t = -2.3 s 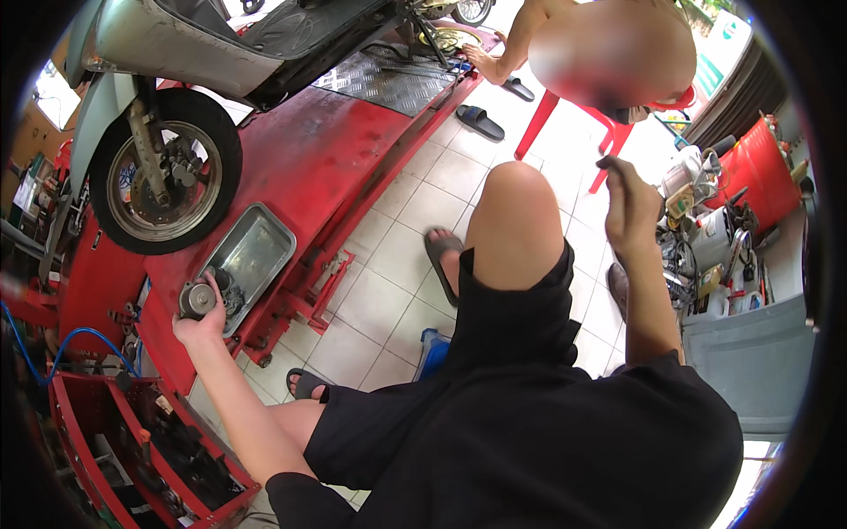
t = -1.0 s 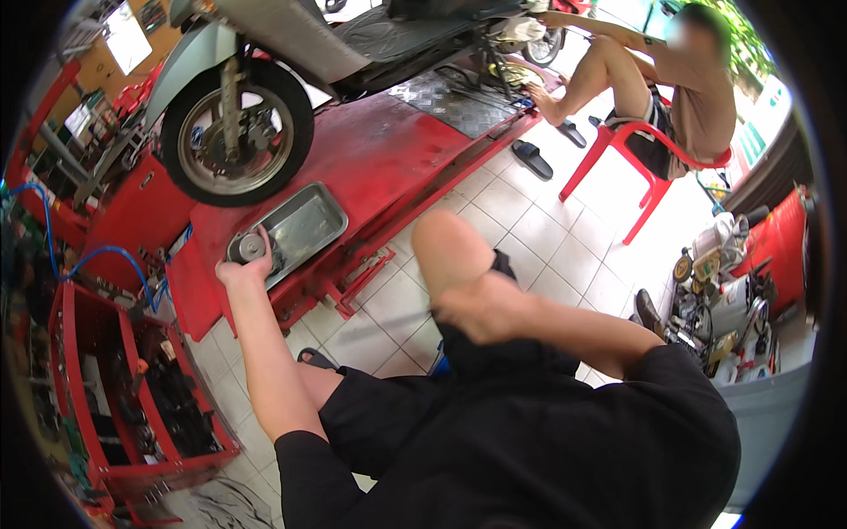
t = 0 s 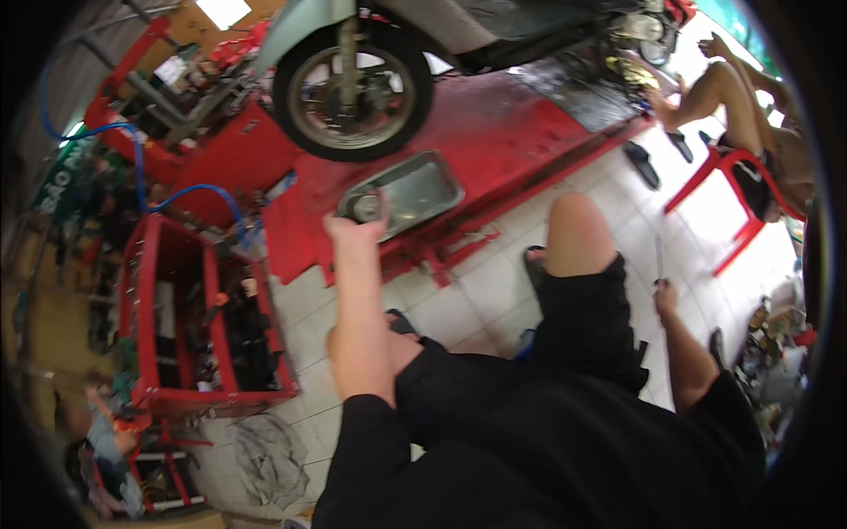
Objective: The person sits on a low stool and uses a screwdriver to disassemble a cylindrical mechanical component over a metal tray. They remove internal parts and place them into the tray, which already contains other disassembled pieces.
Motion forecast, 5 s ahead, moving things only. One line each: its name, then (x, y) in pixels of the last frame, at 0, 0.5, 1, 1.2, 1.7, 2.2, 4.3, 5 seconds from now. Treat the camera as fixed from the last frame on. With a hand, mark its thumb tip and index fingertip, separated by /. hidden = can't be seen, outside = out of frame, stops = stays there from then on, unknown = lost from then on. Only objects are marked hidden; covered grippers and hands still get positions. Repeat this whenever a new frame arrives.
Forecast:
cylindrical metal motor housing: (365, 208) (347, 223) (357, 231) (370, 223) (385, 202) (405, 199) stops
long black screwdriver: (659, 264) (582, 156) (487, 119) (412, 159) (424, 198) (429, 203) (427, 212) (442, 219)
metal motor end cap: hidden hidden hidden hidden (372, 187) (390, 186) (391, 185) (397, 187)
left hand: (335, 213)/(356, 189) (320, 219)/(344, 198) (332, 222)/(356, 209) (347, 214)/(373, 203) (354, 191)/(382, 182) (371, 184)/(396, 183) stops
right hand: (660, 282)/(657, 288) (589, 170)/(589, 174) (487, 120)/(490, 126) (439, 164)/(444, 169) (445, 197)/(452, 210) (449, 204)/(448, 220) (445, 214)/(445, 230) (460, 230)/(454, 228)

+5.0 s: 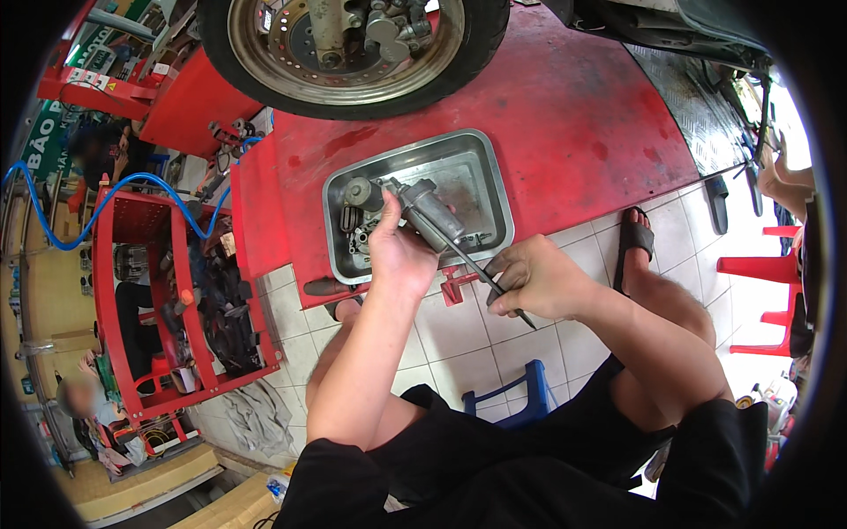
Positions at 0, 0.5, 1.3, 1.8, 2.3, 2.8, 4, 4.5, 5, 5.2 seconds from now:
long black screwdriver: (476, 268) (468, 285) (475, 287) (474, 287) (474, 287) (478, 289) (483, 292) (482, 291) (482, 293) (491, 288)
metal motor end cap: (414, 193) (419, 198) (423, 199) (420, 200) (427, 195) (431, 197) stops
left hand: (380, 190)/(419, 185) (386, 192)/(428, 191) (389, 192)/(431, 192) (387, 193)/(431, 193) (393, 189)/(437, 191) stops
right hand: (499, 303)/(490, 283) (489, 323)/(475, 304) (483, 320)/(472, 299) (480, 321)/(476, 305) (479, 324)/(476, 305) (485, 314)/(472, 301) (484, 321)/(480, 300) (486, 313)/(479, 295) (484, 315)/(478, 296) (482, 305)/(474, 292)

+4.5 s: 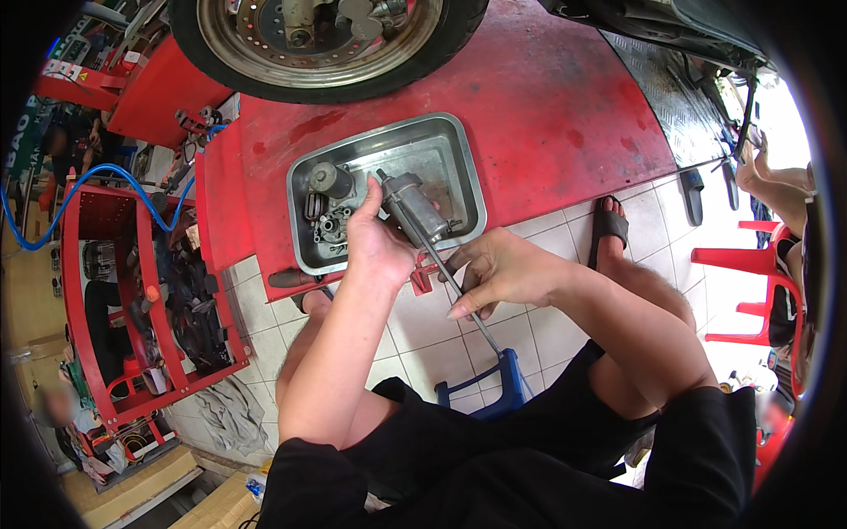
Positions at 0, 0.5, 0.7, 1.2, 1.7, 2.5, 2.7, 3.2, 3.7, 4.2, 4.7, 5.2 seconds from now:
cylindrical metal motor housing: (417, 212) (417, 212) (416, 212) (414, 213) (415, 213) (392, 210) (382, 209) (384, 213) (387, 214) (392, 215) stops
long black screwdriver: (453, 280) (453, 282) (462, 277) (457, 278) (457, 282) (458, 275) (453, 291) (481, 210) (482, 193) (504, 207) (494, 210) (475, 223)
metal motor end cap: (400, 185) (398, 186) (397, 187) (396, 188) (396, 188) (368, 192) (360, 192) (362, 194) (364, 194) (371, 195) stops
left hand: (365, 177)/(409, 180) (367, 175)/(409, 181) (365, 177)/(407, 180) (363, 178)/(406, 182) (362, 179)/(405, 180) (345, 180)/(377, 179) (334, 180)/(366, 179) (334, 183)/(367, 183) (337, 184)/(373, 184) (346, 182)/(379, 184) stops
right hand: (457, 304)/(449, 285) (456, 305)/(449, 286) (453, 295)/(444, 282) (452, 293)/(448, 281) (457, 297)/(450, 277) (451, 292)/(448, 278) (444, 305)/(445, 294) (486, 202)/(460, 190) (473, 174)/(470, 197) (485, 176)/(501, 216) (478, 188)/(492, 213) (460, 209)/(479, 229)

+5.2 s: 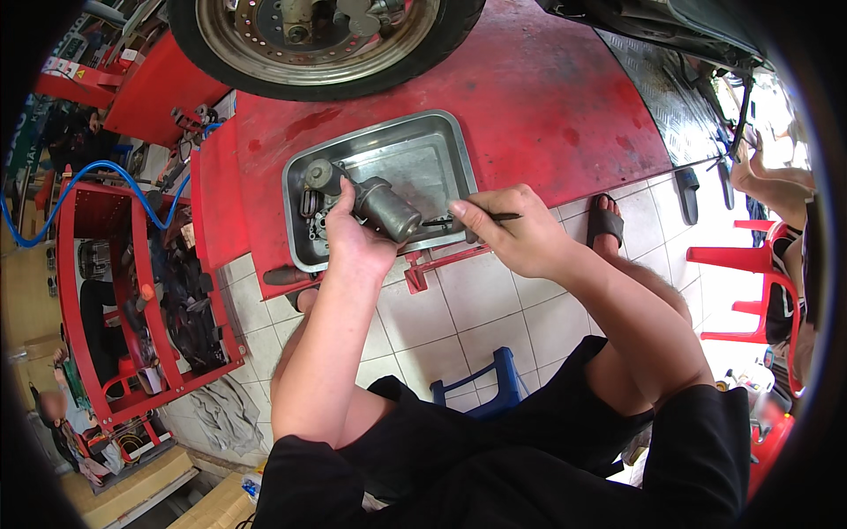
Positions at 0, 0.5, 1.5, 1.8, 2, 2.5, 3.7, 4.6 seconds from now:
cylindrical metal motor housing: (390, 212) (393, 209) (400, 201) (402, 199) (402, 196) (414, 181) (297, 175) (299, 180)
long black screwdriver: (471, 220) (474, 218) (509, 186) (491, 183) (490, 162) (466, 103) (565, 89) (463, 117)
metal motor end cap: (368, 192) (372, 189) (377, 184) (380, 181) (383, 176) (413, 159) (540, 131) (445, 142)
motor armature with shaft: hidden hidden hidden hidden hidden hidden (295, 163) (267, 162)
left hand: (342, 179)/(375, 180) (343, 177)/(377, 177) (354, 169)/(385, 172) (356, 166)/(388, 170) (357, 162)/(390, 164) (446, 191)/(409, 147) (333, 166)/(268, 146) (289, 147)/(261, 155)
right hand: (456, 205)/(475, 226) (460, 210)/(476, 227) (495, 153)/(516, 190) (490, 157)/(496, 185) (496, 146)/(485, 167) (493, 189)/(495, 175) (530, 140)/(540, 127) (449, 129)/(470, 118)

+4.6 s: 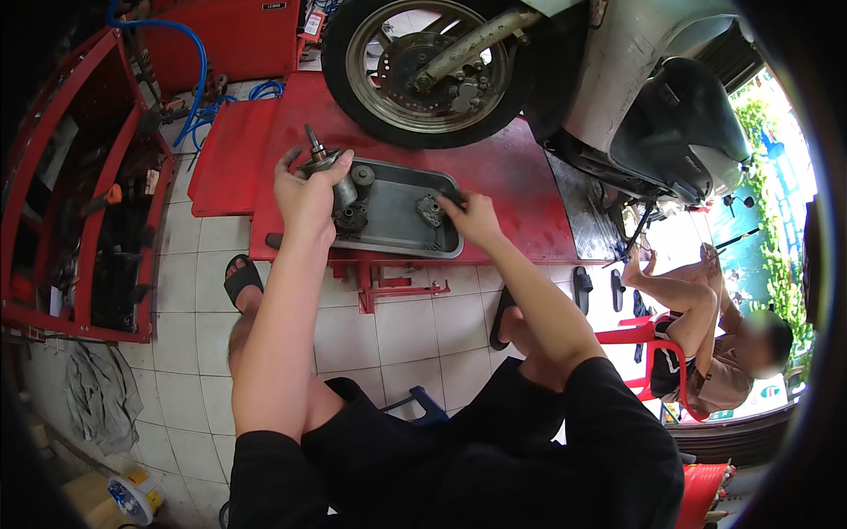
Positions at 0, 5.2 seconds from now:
cylindrical metal motor housing: (336, 183) (344, 230)
metal motor end cap: (431, 209) (414, 229)
left hand: (356, 153)/(307, 147) (386, 229)/(353, 210)
right hand: (442, 200)/(453, 199) (644, 333)/(633, 313)

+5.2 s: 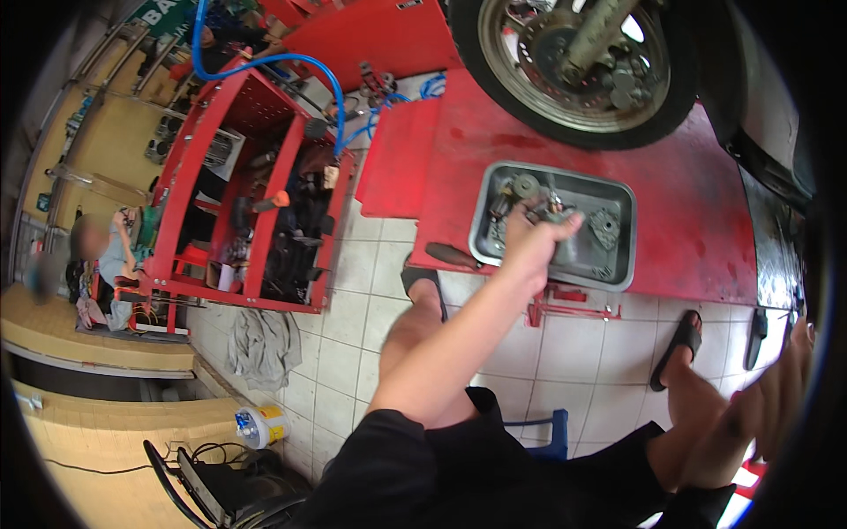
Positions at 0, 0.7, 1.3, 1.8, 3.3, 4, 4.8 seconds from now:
cylindrical metal motor housing: (540, 217) (602, 264) (613, 293) (616, 287) (579, 227) (571, 216) (549, 170)
long black screwdriver: hidden (598, 279) (604, 323) (605, 318) (751, 240) (614, 211) (610, 171)
motor armature with shaft: hidden (615, 267) (622, 300) (628, 293) (721, 238) (614, 239) hidden
left hand: (578, 219)/(550, 198) (599, 285)/(606, 205) (618, 318)/(625, 215) (620, 316)/(625, 209) (589, 259)/(585, 237) (552, 235)/(546, 216) (562, 190)/(548, 167)
right hand: (774, 379)/(771, 350) (607, 293)/(633, 275) (614, 318)/(636, 295) (617, 309)/(644, 291) (747, 226)/(740, 249) (615, 222)/(631, 222) (590, 210)/(604, 200)

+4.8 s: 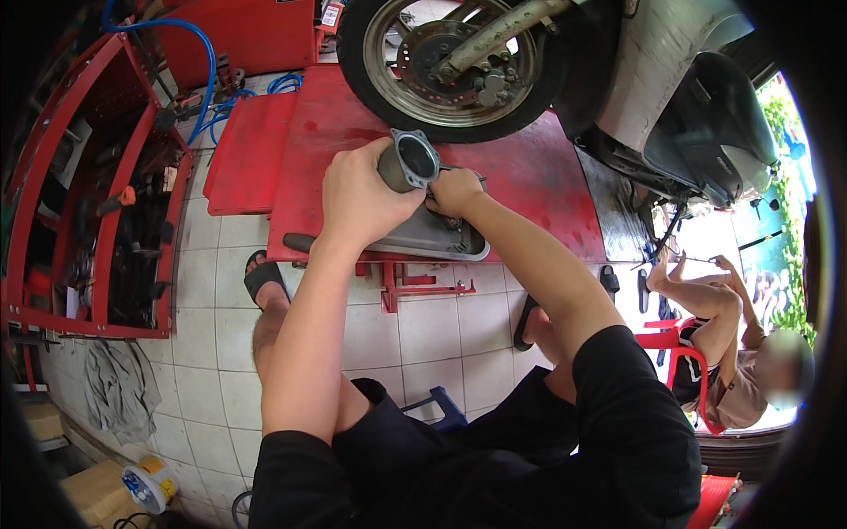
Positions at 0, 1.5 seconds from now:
cylindrical metal motor housing: (406, 163) (412, 206)
long black screwdriver: (451, 168) (538, 233)
left hand: (419, 182)/(405, 160) (424, 232)/(405, 183)
right hand: (430, 205)/(444, 195) (549, 252)/(558, 253)

